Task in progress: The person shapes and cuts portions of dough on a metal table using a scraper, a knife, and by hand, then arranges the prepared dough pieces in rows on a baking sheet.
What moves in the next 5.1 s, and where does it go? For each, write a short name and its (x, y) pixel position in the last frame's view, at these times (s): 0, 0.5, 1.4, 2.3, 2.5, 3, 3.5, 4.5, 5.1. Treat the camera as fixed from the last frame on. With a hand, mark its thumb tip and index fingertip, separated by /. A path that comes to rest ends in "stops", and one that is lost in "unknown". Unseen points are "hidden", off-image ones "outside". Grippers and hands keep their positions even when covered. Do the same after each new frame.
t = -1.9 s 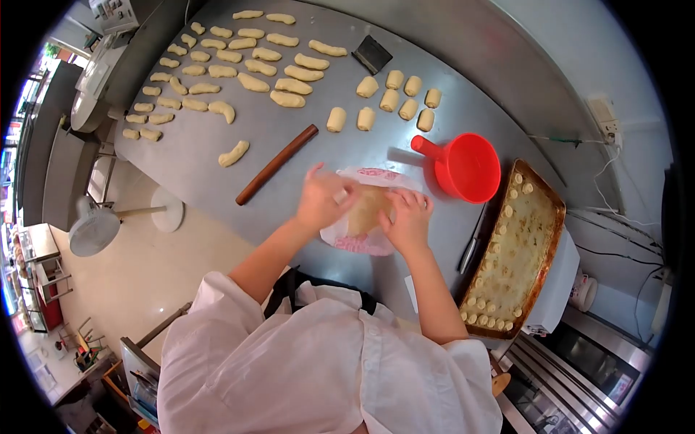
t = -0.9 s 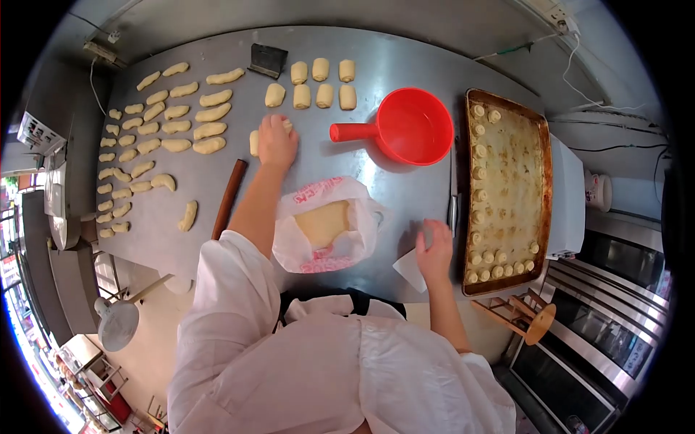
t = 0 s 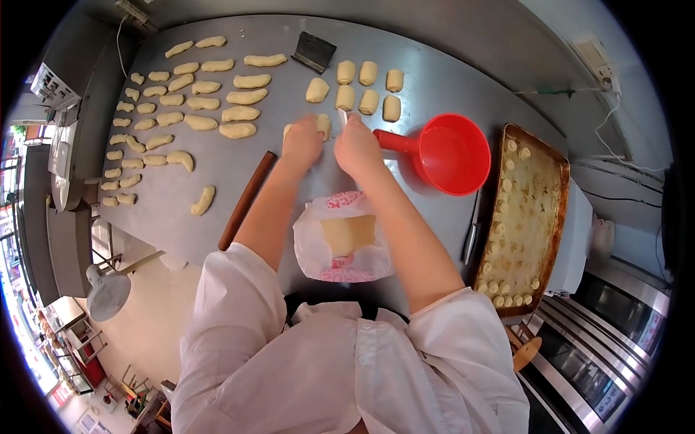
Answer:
white plastic scraper: (343, 118) (325, 133) (460, 243) stops
long kitchen knife: (472, 228) (472, 228) (481, 218) (489, 233) (466, 257) (437, 260) (430, 253) (430, 249) (429, 270)
short dough roll: (323, 127) (310, 116) (433, 254) (421, 257) (429, 241) (425, 229) stops
short dough roll: (288, 132) (288, 132) (288, 132) (288, 132) (288, 132) (288, 132) (288, 132) (291, 137) (294, 117)
left hand: (322, 133)/(312, 121) (316, 127)/(305, 119) (433, 266)/(433, 241) (422, 269)/(426, 249) (437, 254)/(429, 239) (422, 243)/(425, 219) (423, 240)/(425, 225) (299, 144)/(272, 131) (310, 134)/(304, 119)
right hand: (346, 134)/(353, 125) (329, 131)/(333, 129) (471, 247)/(480, 238) (463, 261)/(458, 261) (455, 292)/(457, 288) (438, 295)/(446, 282) (430, 289)/(437, 277) (426, 286)/(434, 276) (422, 309)/(432, 298)

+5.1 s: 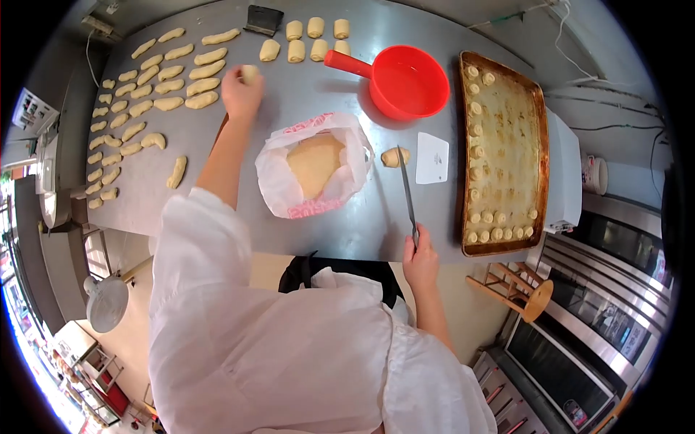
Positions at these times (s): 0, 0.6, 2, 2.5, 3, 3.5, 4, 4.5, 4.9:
white plastic scraper: (432, 158) (432, 158) (432, 158) (432, 158) (432, 158) (432, 158) (435, 150) (441, 148) (289, 56)
long kitchen knife: (408, 195) (422, 205) (409, 205) (426, 204) (416, 204) (442, 183) (452, 149) stops
short dough roll: (249, 74) (396, 187) (389, 189) stops
left hand: (263, 81)/(256, 70) (398, 202)/(400, 176) (390, 203)/(387, 176) (274, 47)/(254, 43) (278, 51)/(264, 43) (280, 54)/(262, 44) (281, 57)/(263, 44) (279, 57)/(263, 47) (274, 54)/(264, 45)
right hand: (410, 239)/(418, 225) (422, 247)/(430, 230) (409, 247)/(415, 234) (419, 240)/(429, 226) (415, 242)/(424, 227) (430, 220)/(446, 205) (421, 169)/(436, 155) (436, 153)/(453, 149) (291, 50)/(300, 51)

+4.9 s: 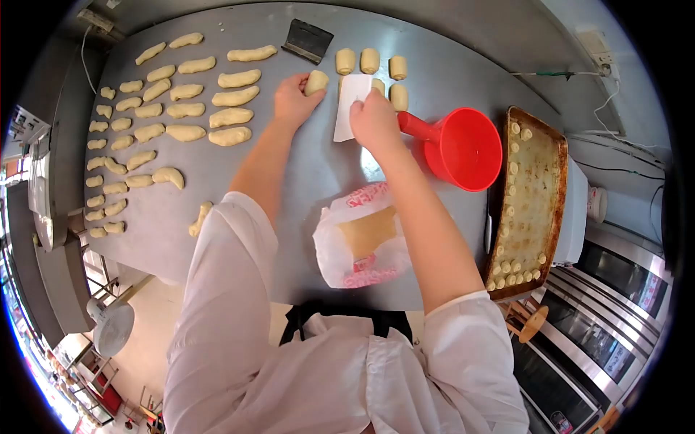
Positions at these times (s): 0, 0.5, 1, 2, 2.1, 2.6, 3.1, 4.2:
white plastic scraper: (353, 106) (322, 98) (476, 247) (464, 216) stops
long kitchen knife: (489, 212) (489, 212) (489, 212) (491, 202) (500, 213) (425, 289) (410, 283) (412, 273)
short dough roll: (316, 82) (307, 79) (328, 90) (408, 291) (408, 285) (396, 274) stops
left hand: (325, 92)/(310, 76) (317, 86)/(304, 76) (337, 96)/(315, 77) (411, 300)/(413, 282) (413, 294)/(412, 278) (399, 290)/(392, 277) (398, 288)/(393, 279) (393, 301)/(388, 284)
right hand: (359, 102)/(366, 102) (328, 95)/(333, 98) (485, 253)/(488, 244) (486, 232)/(496, 213) (492, 241)/(504, 222) (445, 314)/(445, 303) (433, 310)/(433, 302) (430, 304)/(432, 296)

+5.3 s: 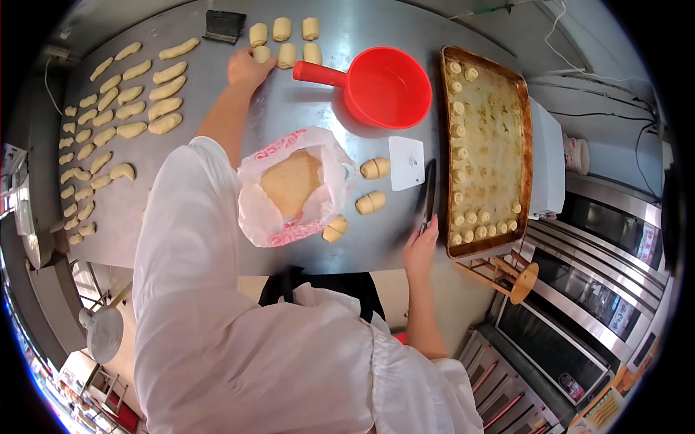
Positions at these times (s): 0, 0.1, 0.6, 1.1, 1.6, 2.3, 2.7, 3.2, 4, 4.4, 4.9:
white plastic scraper: (406, 163) (406, 163) (407, 164) (273, 72) (269, 88) (407, 173) (470, 218) (418, 176) (332, 98) (307, 70) (321, 93)
red plastic water scoop: (386, 88) (386, 88) (386, 88) (386, 88) (386, 88) (386, 88) (386, 88) (386, 88) (404, 79) stops
short dough roll: (261, 54) (261, 55) (260, 56) (259, 56) (258, 56) (238, 151) (419, 210) (408, 203) stops
short dough roll: (312, 53) (312, 53) (312, 53) (312, 53) (312, 53) (312, 53) (312, 53) (312, 53) (305, 44) (302, 39) (237, 241)
left hand: (273, 60)/(250, 52) (272, 62)/(250, 53) (268, 62)/(252, 55) (263, 62)/(252, 55) (258, 62)/(252, 56) (247, 161)/(252, 150) (416, 228)/(419, 205) (341, 109)/(338, 76) (337, 34)/(332, 15) (307, 49)/(296, 39) (241, 243)/(231, 225)
right hand: (416, 230)/(433, 217) (416, 216)/(434, 202) (399, 167)/(432, 156) (276, 69)/(286, 62) (265, 85)/(271, 85) (417, 183)/(422, 172) (480, 226)/(482, 218) (439, 180)/(432, 168) (341, 94)/(340, 94) (312, 66)/(318, 67) (329, 86)/(327, 88)

